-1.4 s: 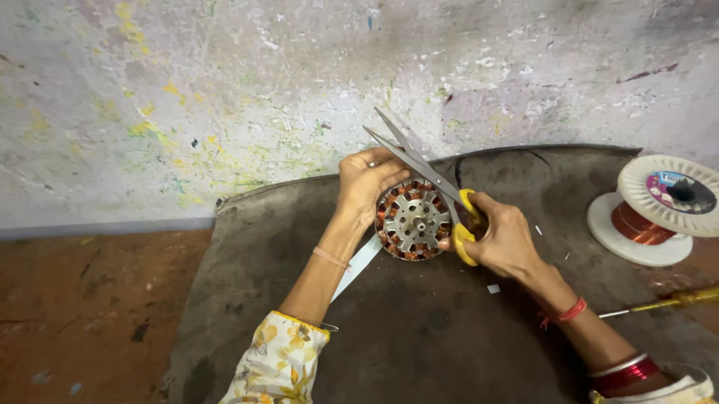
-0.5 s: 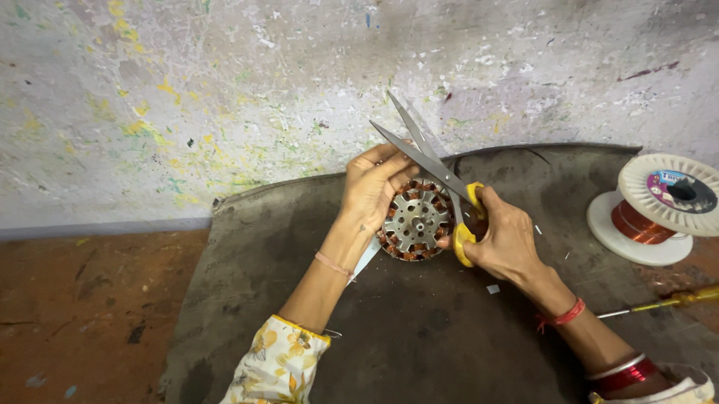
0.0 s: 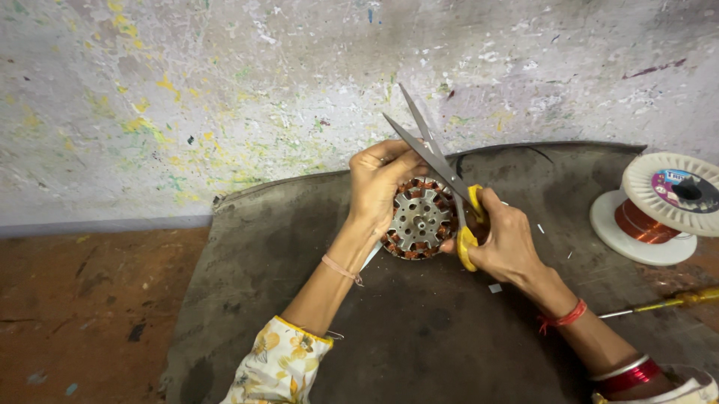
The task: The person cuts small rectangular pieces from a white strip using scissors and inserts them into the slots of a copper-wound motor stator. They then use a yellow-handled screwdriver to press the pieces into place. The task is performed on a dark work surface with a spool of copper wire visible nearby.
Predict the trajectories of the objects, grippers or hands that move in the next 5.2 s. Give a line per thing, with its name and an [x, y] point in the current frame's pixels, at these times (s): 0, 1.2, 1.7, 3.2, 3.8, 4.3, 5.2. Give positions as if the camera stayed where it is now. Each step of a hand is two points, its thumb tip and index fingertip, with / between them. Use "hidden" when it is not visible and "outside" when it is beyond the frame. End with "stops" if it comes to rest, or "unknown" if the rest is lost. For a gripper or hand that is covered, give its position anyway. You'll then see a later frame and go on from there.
yellow-handled scissors: [453, 180] [458, 181] [459, 182] [458, 179] [495, 151] [491, 181] [520, 199]
small white rectangular piece: hidden hidden [427, 144] [428, 154] [416, 148] [434, 163] [463, 202]
left hand: [417, 154]/[420, 145] [424, 156]/[426, 149] [423, 155]/[424, 146] [425, 158]/[425, 149] [416, 152]/[418, 140] [428, 167]/[430, 157] [456, 201]/[456, 190]
right hand: [445, 241]/[472, 209] [447, 245]/[476, 206] [450, 243]/[472, 209] [455, 238]/[467, 212] [515, 200]/[530, 188] [521, 213]/[526, 197] [480, 201]/[481, 181]

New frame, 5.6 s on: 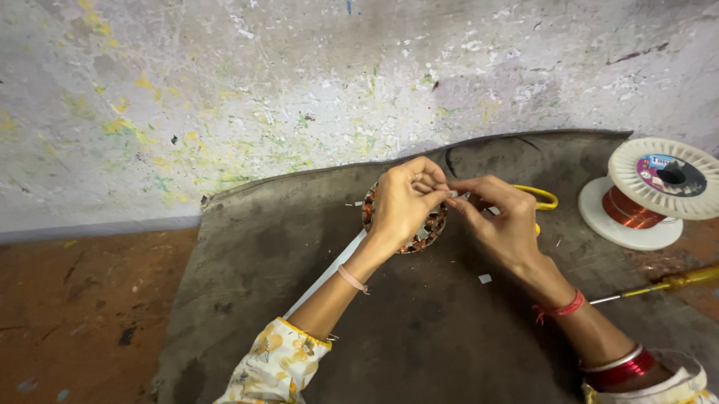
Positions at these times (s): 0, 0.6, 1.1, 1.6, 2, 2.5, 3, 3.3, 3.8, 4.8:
copper-wound motor stator: [406, 217] [406, 217] [411, 208] [423, 222] stops
left hand: [446, 190]/[443, 182] [444, 188]/[446, 178] [400, 197]/[396, 183] [438, 215]/[439, 192] stops
right hand: [453, 201]/[455, 183] [461, 194]/[463, 186] [468, 191]/[469, 187] [461, 205]/[462, 201] [458, 207]/[465, 203] [458, 208]/[461, 203] [457, 209]/[458, 200] [459, 208]/[459, 195] [458, 211]/[456, 203] [454, 212]/[455, 203]

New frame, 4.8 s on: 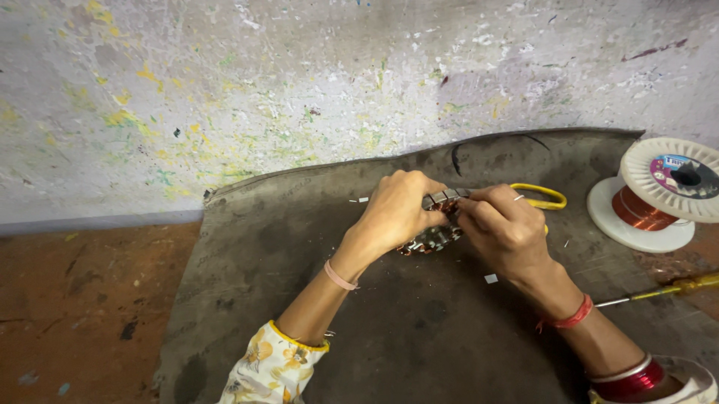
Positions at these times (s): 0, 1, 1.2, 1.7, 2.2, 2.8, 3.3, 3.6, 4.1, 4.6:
right hand: [463, 211]/[464, 202] [466, 207]/[470, 201] [464, 206]/[471, 202] [465, 205]/[471, 200] [467, 204]/[470, 193] [460, 209]/[459, 187] [459, 203]/[461, 189] [470, 200]/[462, 187] [467, 201]/[463, 187] [475, 197]/[470, 181]

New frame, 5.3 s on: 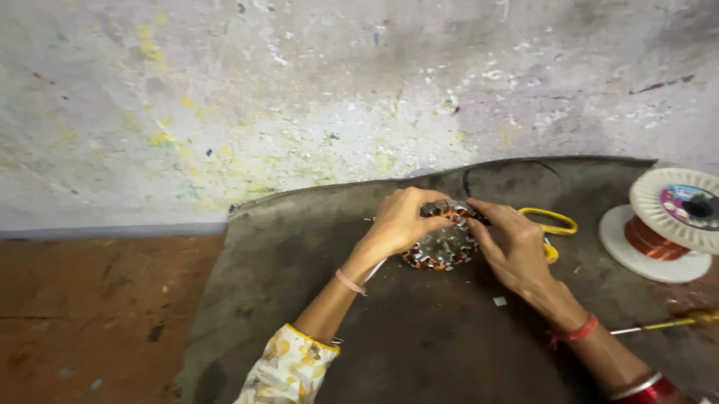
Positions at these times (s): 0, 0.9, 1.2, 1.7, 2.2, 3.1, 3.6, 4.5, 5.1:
left hand: [450, 223]/[448, 200] [457, 222]/[455, 207] [459, 223]/[459, 208] [458, 229]/[458, 212] [456, 234]/[459, 215] [458, 227]/[461, 212] [459, 226]/[460, 212] [456, 226]/[456, 210] [459, 229]/[461, 214]
right hand: [471, 221]/[473, 201] [472, 215]/[472, 206] [474, 216]/[472, 206] [470, 220]/[470, 211] [466, 225]/[469, 216] [470, 223]/[470, 213] [474, 233]/[473, 217] [472, 221]/[471, 212] [473, 233]/[473, 218]

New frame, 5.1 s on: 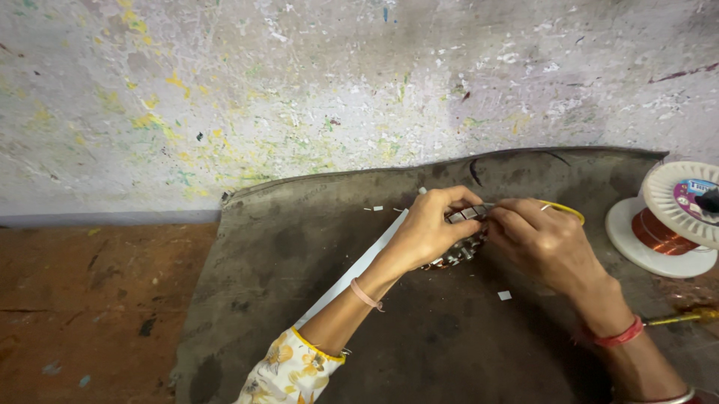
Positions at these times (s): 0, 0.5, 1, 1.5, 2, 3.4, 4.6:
yellow-handled scissors: [549, 205] [549, 205] [549, 205] [549, 205] [549, 205] [525, 235] [546, 212]
copper-wound motor stator: [454, 237] [454, 236] [444, 233] [445, 223] [441, 223] stops
long white strip: [358, 268] [358, 268] [358, 268] [358, 268] [358, 268] [353, 266] [367, 193]
left hand: [479, 225]/[481, 208] [476, 224]/[476, 204] [453, 222]/[459, 202] [443, 224]/[446, 181] [433, 220]/[436, 181] [380, 221]/[387, 215] [410, 153]/[414, 145]
right hand: [494, 229]/[496, 213] [503, 217]/[505, 205] [485, 221]/[491, 210] [523, 197]/[517, 188] [490, 231]/[491, 198] [540, 249]/[538, 220] [480, 265]/[509, 237]

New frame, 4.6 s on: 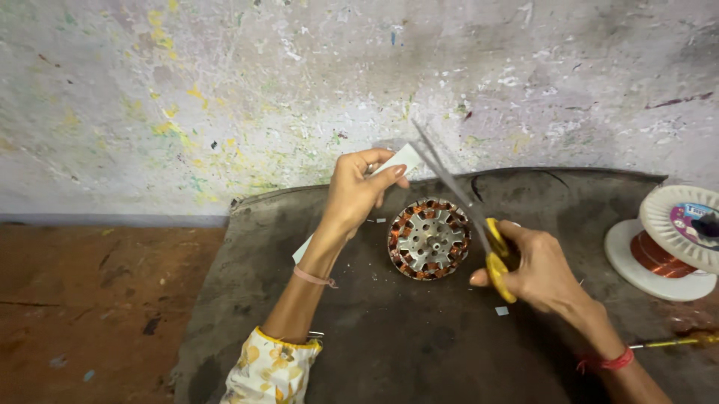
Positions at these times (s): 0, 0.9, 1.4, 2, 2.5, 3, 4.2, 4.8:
yellow-handled scissors: [467, 204] [453, 209] [452, 210] [454, 210] [440, 222] [434, 225] [459, 206] [440, 215]
long white strip: [354, 200] [365, 206] [380, 190] [381, 190] [366, 217] [360, 232] [369, 282] [369, 282]
left hand: [404, 168]/[408, 161] [413, 193]/[425, 185] [417, 191]/[428, 184] [416, 189]/[418, 181] [404, 187]/[413, 163] [401, 190]/[410, 174] [391, 184]/[397, 172] [402, 173]/[404, 166]
right hand: [469, 277]/[498, 251] [453, 294]/[479, 261] [457, 291]/[478, 266] [456, 287]/[474, 263] [458, 295]/[460, 285] [458, 291]/[455, 287] [473, 265]/[465, 262] [455, 276]/[457, 269]

